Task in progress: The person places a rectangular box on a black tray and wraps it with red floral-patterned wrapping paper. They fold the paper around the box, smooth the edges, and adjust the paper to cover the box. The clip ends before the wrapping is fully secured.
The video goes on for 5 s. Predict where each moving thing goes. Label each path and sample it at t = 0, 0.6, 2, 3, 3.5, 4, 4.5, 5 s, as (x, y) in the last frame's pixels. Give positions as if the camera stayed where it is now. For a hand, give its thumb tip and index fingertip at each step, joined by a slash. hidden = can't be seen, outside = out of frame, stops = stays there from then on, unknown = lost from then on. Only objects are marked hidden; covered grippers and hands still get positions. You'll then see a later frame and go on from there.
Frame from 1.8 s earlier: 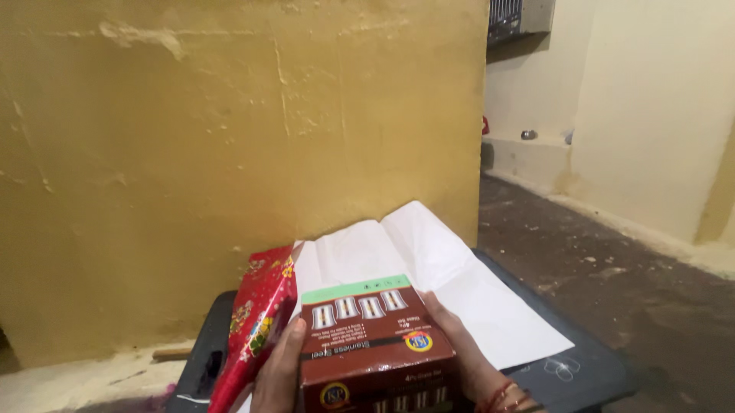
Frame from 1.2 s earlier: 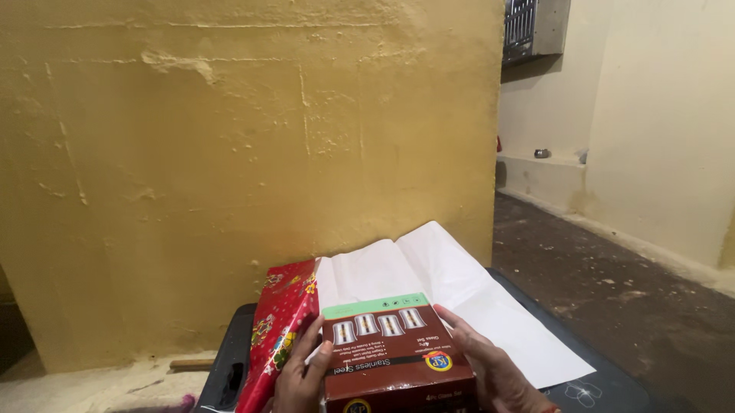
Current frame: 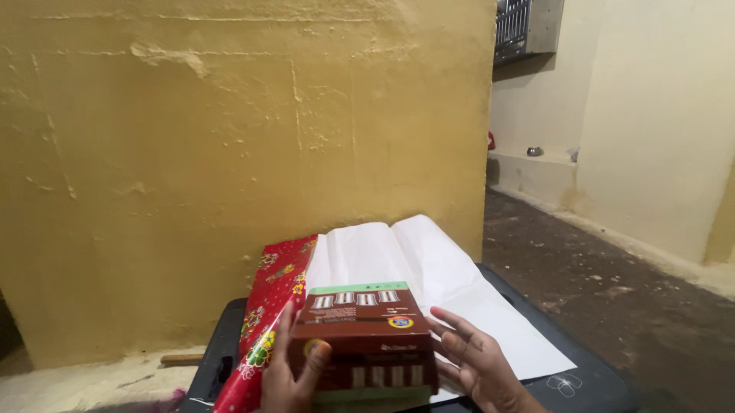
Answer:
brown and green cardboard box: (363, 342) (360, 336) (365, 306) (370, 292) (370, 290) stops
left hand: (325, 344)/(285, 300) (282, 332)/(289, 304) (320, 355)/(303, 315) (330, 364)/(311, 309) (335, 366)/(311, 313) (333, 370)/(304, 320) (341, 378)/(305, 322) (336, 344)/(329, 322)
right hand: (447, 333)/(433, 316) (418, 371)/(420, 301) (422, 313)/(424, 293) (423, 313)/(423, 300) (419, 319)/(418, 305) (413, 318)/(414, 301) (410, 322)/(414, 300) (408, 327)/(414, 305)

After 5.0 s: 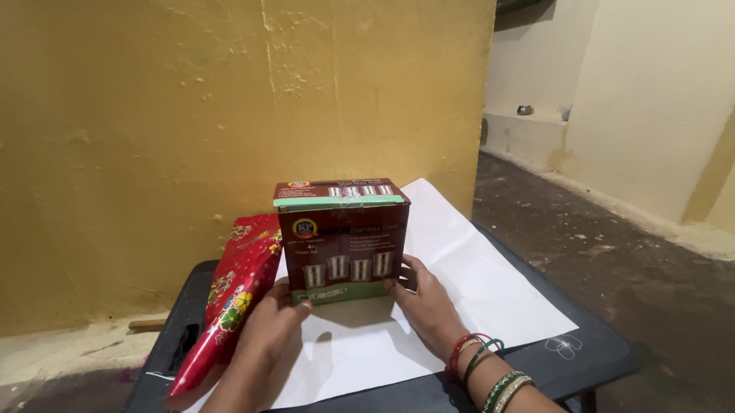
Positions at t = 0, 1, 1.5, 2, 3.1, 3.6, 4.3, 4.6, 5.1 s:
brown and green cardboard box: (342, 241) (343, 243) (333, 247) (336, 247) (338, 256) (340, 268) stops
left hand: (310, 299)/(304, 277) (295, 304)/(286, 292) (282, 298)/(277, 297) (286, 296)/(277, 290) (311, 298)/(286, 276) (312, 300)/(286, 279) (323, 310)/(297, 268) (319, 303)/(293, 265) (316, 300)/(279, 260)
right hand: (386, 281)/(393, 259) (385, 274)/(388, 266) (392, 273)/(388, 266) (383, 284)/(390, 261) (376, 294)/(387, 251) (375, 291)/(387, 256) (373, 306)/(385, 256) (377, 299)/(380, 251) (377, 301)/(390, 244)

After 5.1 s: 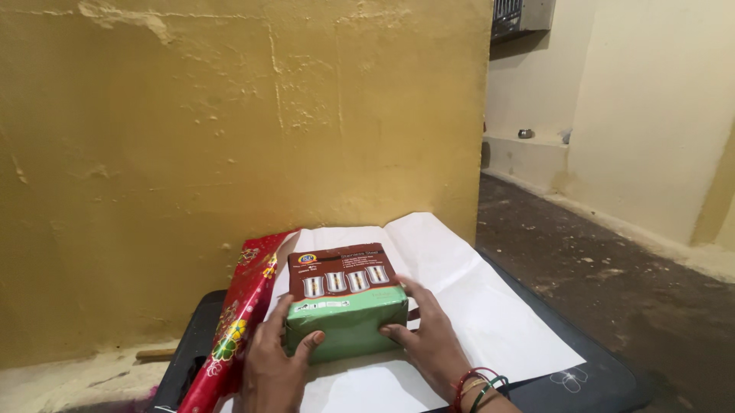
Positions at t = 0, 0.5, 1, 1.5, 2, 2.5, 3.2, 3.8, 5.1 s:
left hand: (323, 332)/(286, 292) (290, 320)/(260, 303) (318, 338)/(269, 324) (326, 366)/(275, 338) (327, 370)/(272, 340) (324, 366)/(270, 338) (322, 373)/(283, 346) (326, 372)/(278, 324) (318, 382)/(229, 308)
right hand: (385, 334)/(396, 275) (383, 356)/(400, 293) (381, 362)/(413, 319) (384, 367)/(409, 327) (383, 370)/(410, 325) (369, 357)/(384, 277) (368, 357)/(361, 289) (375, 350)/(366, 294) (366, 351)/(368, 299)

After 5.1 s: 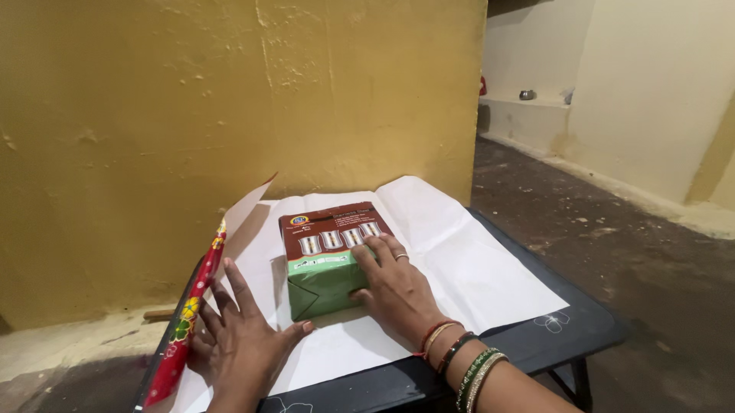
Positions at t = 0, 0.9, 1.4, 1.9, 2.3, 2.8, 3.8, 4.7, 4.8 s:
left hand: (312, 327)/(222, 261) (311, 331)/(220, 262) (306, 328)/(221, 259) (283, 326)/(231, 258) (277, 321)/(249, 256) (269, 331)/(283, 260) (261, 316)/(277, 259) (229, 320)/(196, 267) (228, 321)/(197, 268)
right hand: (356, 298)/(357, 249) (353, 287)/(350, 245) (357, 290)/(349, 241) (368, 300)/(363, 242) (369, 300)/(359, 241) (366, 303)/(393, 227) (371, 291)/(386, 232) (370, 299)/(363, 250) (370, 300)/(363, 252)

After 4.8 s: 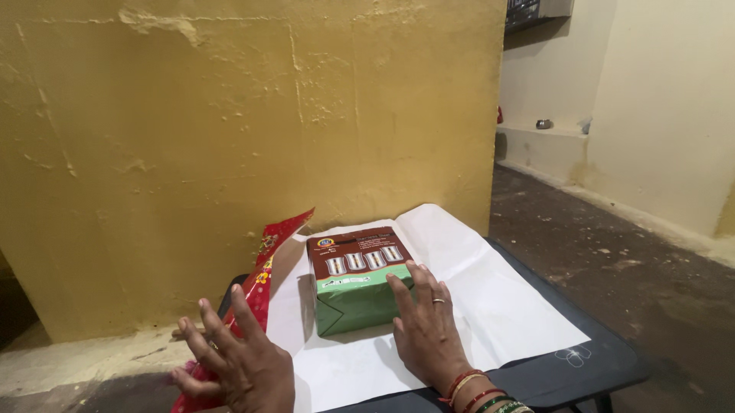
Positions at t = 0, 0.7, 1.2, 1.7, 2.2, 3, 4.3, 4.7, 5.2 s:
left hand: (260, 342)/(235, 288) (279, 338)/(264, 313) (290, 331)/(276, 316) (295, 331)/(288, 326) (308, 338)/(275, 312) (330, 350)/(317, 310) (354, 363)/(332, 322) (359, 374)/(335, 325) (375, 385)/(344, 339)
right hand: (399, 325)/(393, 276) (397, 325)/(391, 281) (397, 327)/(389, 284) (398, 327)/(390, 282) (397, 326)/(391, 283) (421, 341)/(431, 281) (501, 364)/(484, 313) (517, 334)/(485, 315) (505, 332)/(483, 321)

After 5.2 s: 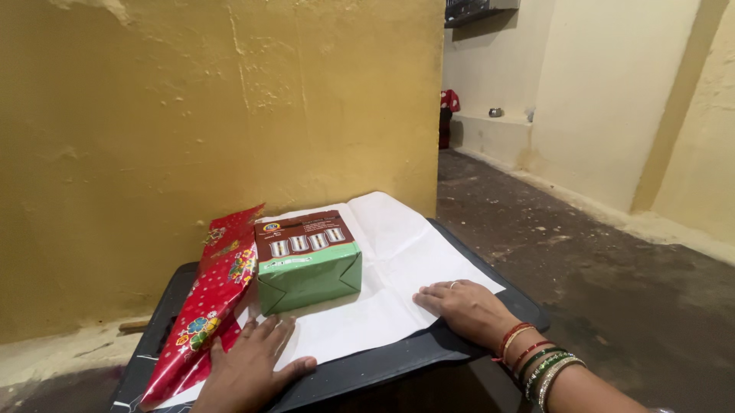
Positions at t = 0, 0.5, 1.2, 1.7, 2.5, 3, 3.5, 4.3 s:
left hand: (314, 360)/(286, 320) (303, 348)/(288, 316) (293, 345)/(278, 308) (328, 363)/(299, 308) (283, 349)/(305, 318) (276, 337)/(290, 327) (267, 332)/(283, 318) (280, 341)/(295, 320)
right hand: (437, 303)/(419, 295) (437, 306)/(417, 302) (434, 314)/(419, 316) (438, 315)/(425, 314) (430, 315)/(420, 310) (425, 324)/(417, 317) (418, 331)/(410, 325) (456, 298)/(438, 284)

